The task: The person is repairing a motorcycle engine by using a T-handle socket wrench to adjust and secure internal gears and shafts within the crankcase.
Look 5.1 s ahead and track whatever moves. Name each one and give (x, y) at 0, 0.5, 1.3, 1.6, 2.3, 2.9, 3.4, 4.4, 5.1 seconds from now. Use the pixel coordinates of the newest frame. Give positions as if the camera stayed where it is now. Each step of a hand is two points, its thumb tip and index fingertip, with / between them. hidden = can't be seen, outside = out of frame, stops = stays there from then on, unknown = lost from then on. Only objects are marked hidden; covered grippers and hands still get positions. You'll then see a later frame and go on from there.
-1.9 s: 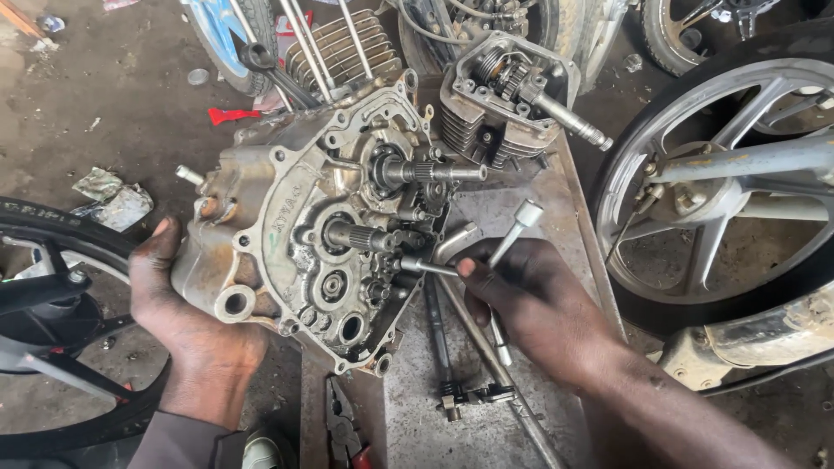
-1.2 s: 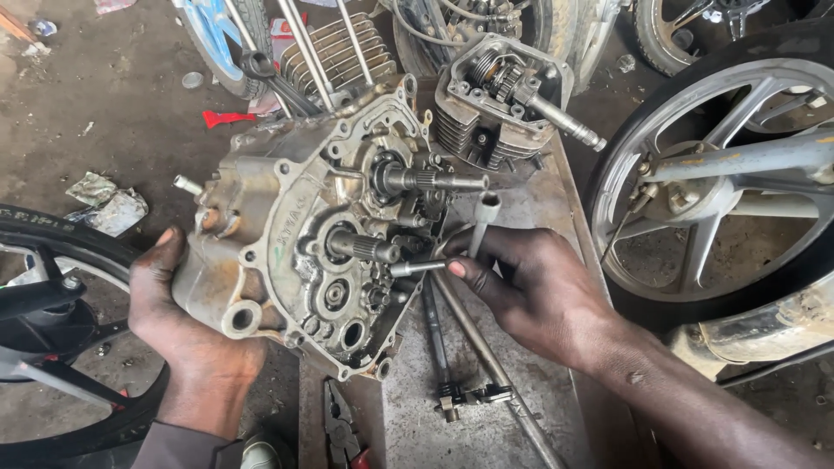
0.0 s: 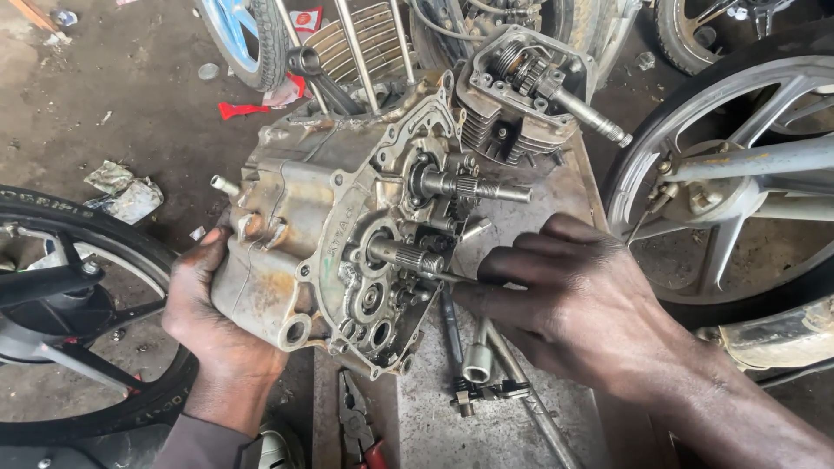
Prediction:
motorcycle engine crankcase: (340, 221) (338, 220) (331, 218) (328, 217) (326, 214) (331, 215) (329, 214) stops
left hand: (211, 240)/(230, 224) (210, 241)/(231, 221) (202, 238)/(215, 224) (199, 233)/(217, 219) (198, 232)/(209, 228) (202, 235)/(218, 219) (200, 232)/(216, 222) stops
right hand: (495, 299)/(459, 290) (509, 333)/(485, 316) (484, 297)/(448, 278) (470, 281)/(433, 291) (466, 290)/(449, 301) (469, 315)/(429, 275) (464, 290)/(439, 298) (474, 287)/(454, 305) (489, 314)/(431, 267)

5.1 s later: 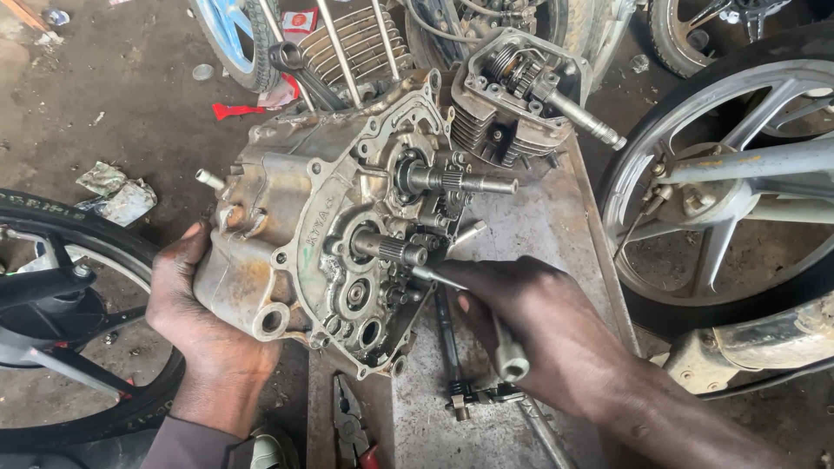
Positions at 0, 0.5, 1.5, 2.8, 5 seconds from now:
right hand: (489, 317)/(431, 270) (465, 287)/(458, 301) (465, 290)/(455, 297) (465, 304)/(424, 280) (465, 292)/(447, 298)

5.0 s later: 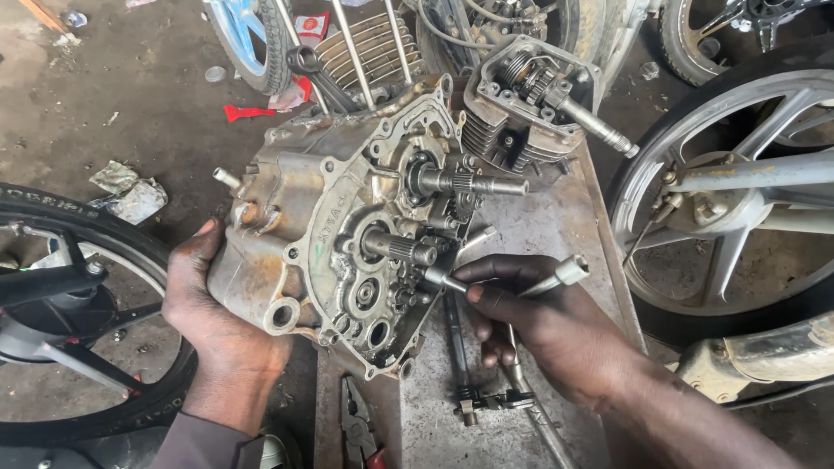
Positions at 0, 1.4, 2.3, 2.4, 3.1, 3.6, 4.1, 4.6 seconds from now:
three-way socket wrench: (503, 302) (506, 304) (530, 282) (531, 279) (532, 285) stops
right hand: (472, 298)/(455, 304) (470, 288)/(467, 291) (568, 304)/(489, 277) (553, 299)/(504, 291) (472, 288)/(464, 288) (431, 282)/(433, 289) (433, 290)/(431, 269) (458, 280)/(444, 266)

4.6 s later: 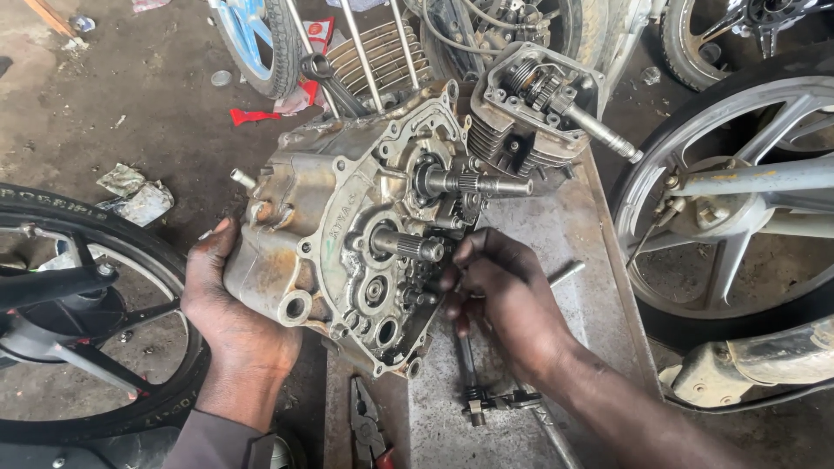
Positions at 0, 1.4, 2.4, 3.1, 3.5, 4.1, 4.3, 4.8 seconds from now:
small dark star-shaped gear: hidden (424, 275) (428, 274) (473, 267) (520, 238) stops
right hand: (465, 280)/(451, 266) (405, 274)/(425, 278) (397, 274)/(413, 274) (483, 250)/(499, 286) (516, 241)/(512, 229) (492, 258)/(528, 246) (503, 258)/(524, 240) (544, 246)/(536, 238)

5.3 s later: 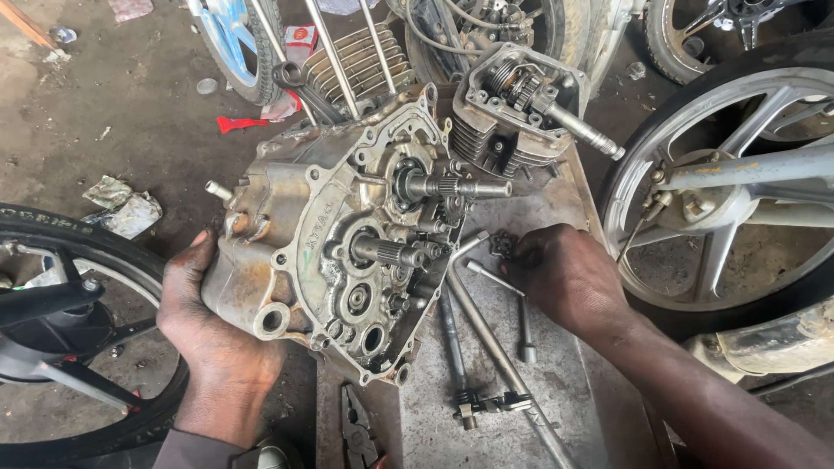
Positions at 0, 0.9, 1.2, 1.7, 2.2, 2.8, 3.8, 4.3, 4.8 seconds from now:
left hand: (202, 242)/(219, 239) (201, 241)/(219, 239) (201, 241)/(230, 224) (204, 241)/(224, 232) (200, 239)/(228, 229) (200, 240)/(222, 237) (198, 240)/(226, 229) stops
right hand: (500, 270)/(506, 262) (514, 272)/(513, 274) (512, 268)/(505, 272) (510, 275)/(522, 288) (506, 284)/(515, 283) (517, 281)/(498, 273) (511, 274)/(517, 275) (514, 276)/(507, 279) (522, 271)/(516, 274)

